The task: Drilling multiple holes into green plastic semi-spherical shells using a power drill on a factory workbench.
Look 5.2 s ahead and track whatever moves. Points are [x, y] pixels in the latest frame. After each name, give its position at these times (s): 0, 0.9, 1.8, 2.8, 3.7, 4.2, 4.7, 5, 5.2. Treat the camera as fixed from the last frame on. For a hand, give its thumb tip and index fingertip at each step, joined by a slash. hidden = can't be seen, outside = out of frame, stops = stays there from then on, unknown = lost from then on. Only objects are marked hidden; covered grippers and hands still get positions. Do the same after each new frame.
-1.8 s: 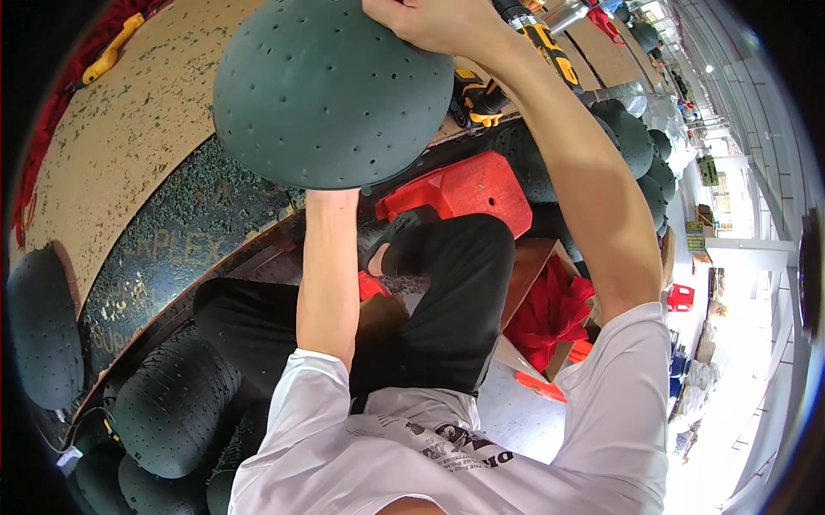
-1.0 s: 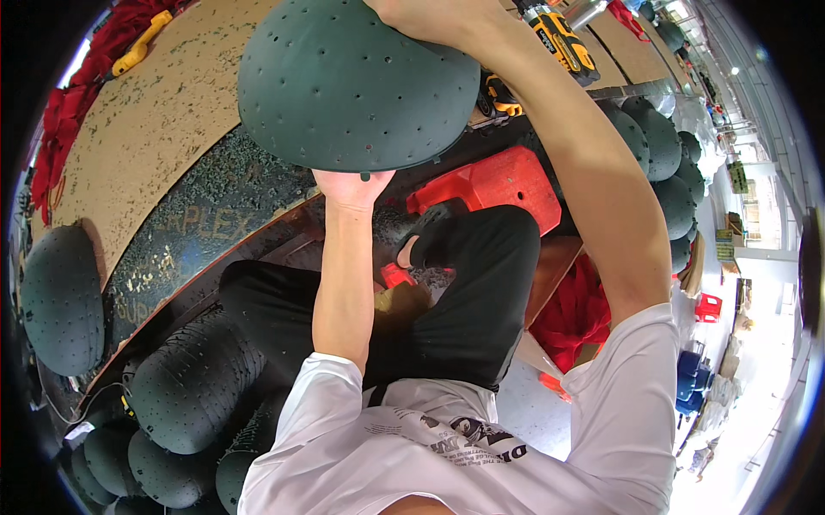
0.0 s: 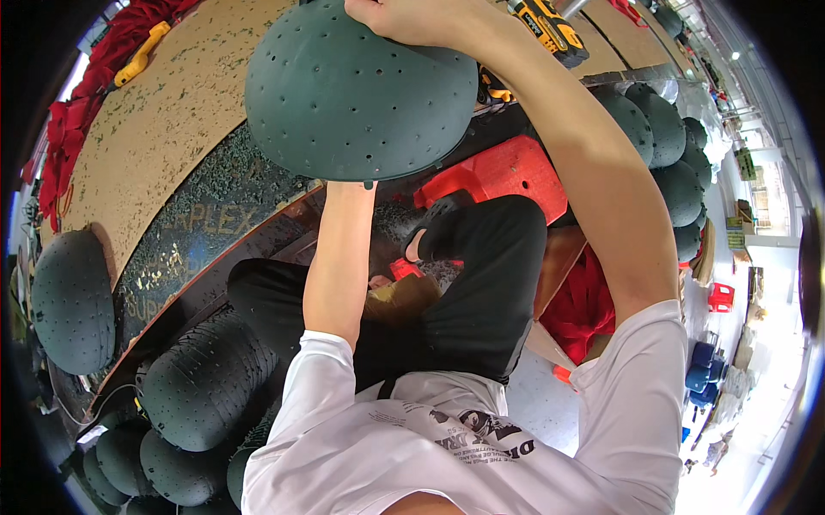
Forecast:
green perforated plastic dome shell: [361, 90] [351, 85] [347, 94] [353, 86] [337, 90] stops
yellow and black cordless drill: [539, 36] [539, 36] [539, 36] [590, 204] [494, 272] [460, 270] stops
left hand: [328, 94]/[358, 79] [295, 168]/[330, 126] [374, 231]/[363, 226] outside/[356, 0] outside stops
right hand: outside/[387, 6] outside [522, 103]/[520, 111] [562, 184]/[556, 171] [466, 282]/[464, 253] [430, 285]/[430, 273] [426, 280]/[428, 267] stops

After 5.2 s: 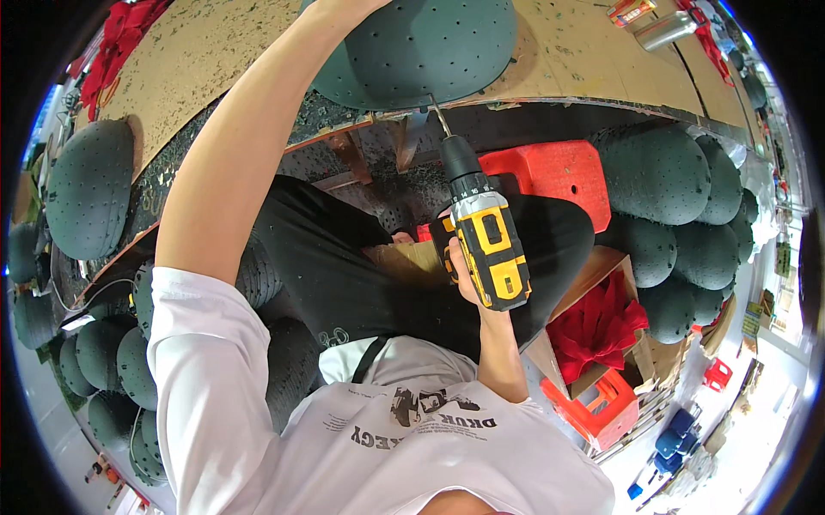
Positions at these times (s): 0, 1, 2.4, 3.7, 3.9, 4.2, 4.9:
yellow and black cordless drill: [482, 242] [503, 269] [523, 264] [552, 205] [556, 196] [558, 188] [547, 134]
left hand: outside outside [430, 102]/[437, 99] outside outside outside outside
right hand: [449, 243]/[456, 230] [474, 265]/[481, 251] [486, 272]/[497, 255] [504, 222]/[511, 207] [514, 211]/[519, 194] [515, 216]/[520, 198] [518, 178]/[522, 140]

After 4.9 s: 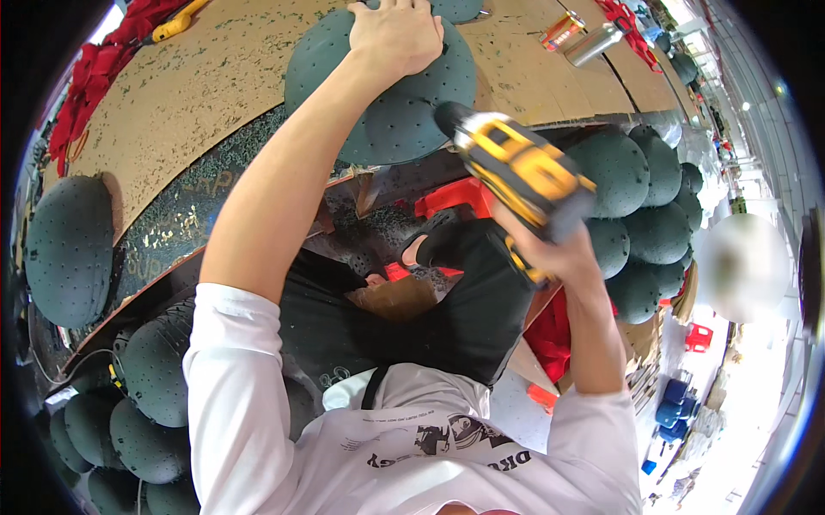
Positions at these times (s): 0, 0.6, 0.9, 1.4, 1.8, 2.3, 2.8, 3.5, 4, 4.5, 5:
green perforated plastic dome shell: [382, 82] [389, 82] [399, 81] [380, 77] [377, 73] [361, 72] [358, 79] [370, 84] stops
yellow and black cordless drill: [518, 178] [588, 247] [549, 279] [550, 275] [547, 275] [545, 275] [523, 275] [464, 283] [467, 267] stops
left hand: [431, 18]/[408, 10] [428, 15]/[411, 5] [421, 203]/[434, 178] [395, 3]/[346, 2] outside outside [368, 8]/outside [392, 2]/outside stops
right hand: [491, 211]/[492, 180] [558, 261]/[556, 234] [550, 278]/[538, 261] [549, 279]/[536, 261] [546, 282]/[534, 264] [542, 281]/[529, 263] [501, 289]/[498, 264] [436, 298]/[438, 278] [435, 279]/[435, 258] [426, 282]/[425, 272] [429, 283]/[428, 272]

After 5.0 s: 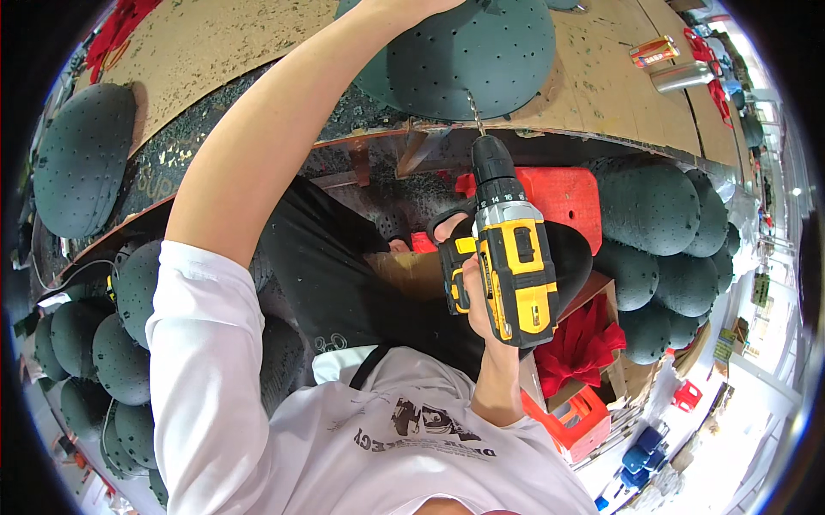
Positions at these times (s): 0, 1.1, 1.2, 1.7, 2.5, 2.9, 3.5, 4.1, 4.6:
green perforated plastic dome shell: [451, 46] [458, 38] [459, 36] [468, 46] [467, 46] [473, 42] [460, 28] [459, 46] [455, 43]
yellow and black cordless drill: [508, 264] [489, 227] [492, 234] [530, 322] [516, 315] [513, 321] [513, 323] [501, 267] [506, 260]
right hand: [462, 270]/[464, 259] [441, 253]/[460, 229] [444, 263]/[462, 237] [502, 326]/[511, 303] [479, 326]/[490, 312] [478, 329]/[492, 315] [477, 331]/[491, 316] [466, 278]/[475, 257] [466, 270]/[476, 253]

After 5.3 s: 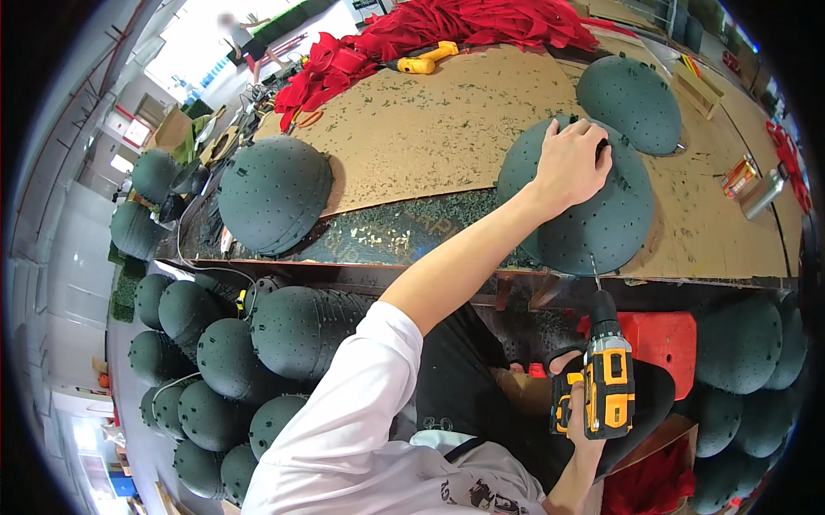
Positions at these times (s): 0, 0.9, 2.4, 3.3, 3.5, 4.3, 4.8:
yellow and black cordless drill: [602, 380] [591, 347] [643, 434] [641, 433] [632, 429] [609, 426] [608, 431]
left hand: [605, 151]/[602, 139] [604, 144]/[601, 135] [603, 139]/[568, 130] [605, 142]/[585, 124] [608, 138]/[586, 125] [616, 137]/[591, 124] [606, 128]/[580, 118]
right hand: [580, 386]/[579, 378] [555, 364]/[594, 350] [638, 434]/[639, 418] [630, 433]/[635, 416] [613, 429]/[620, 411] [585, 428]/[596, 408] [582, 432]/[595, 409]

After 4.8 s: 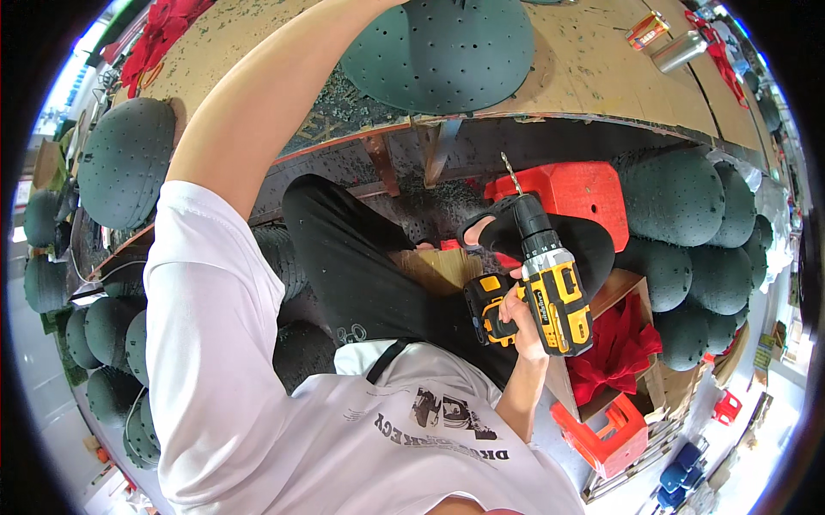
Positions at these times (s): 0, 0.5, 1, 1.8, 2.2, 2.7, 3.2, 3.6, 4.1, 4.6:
yellow and black cordless drill: [544, 294] [540, 294] [538, 295] [534, 248] [536, 241] [541, 248] [506, 192] [517, 219] [571, 289] [555, 297]
right hand: [512, 301]/[519, 270] [508, 299]/[516, 273] [507, 301]/[514, 274] [503, 256]/[501, 249] [503, 248]/[502, 238] [503, 249]/[501, 226] [473, 217]/[484, 184] [475, 242]/[488, 215] [537, 296]/[542, 272] [528, 306]/[531, 283]

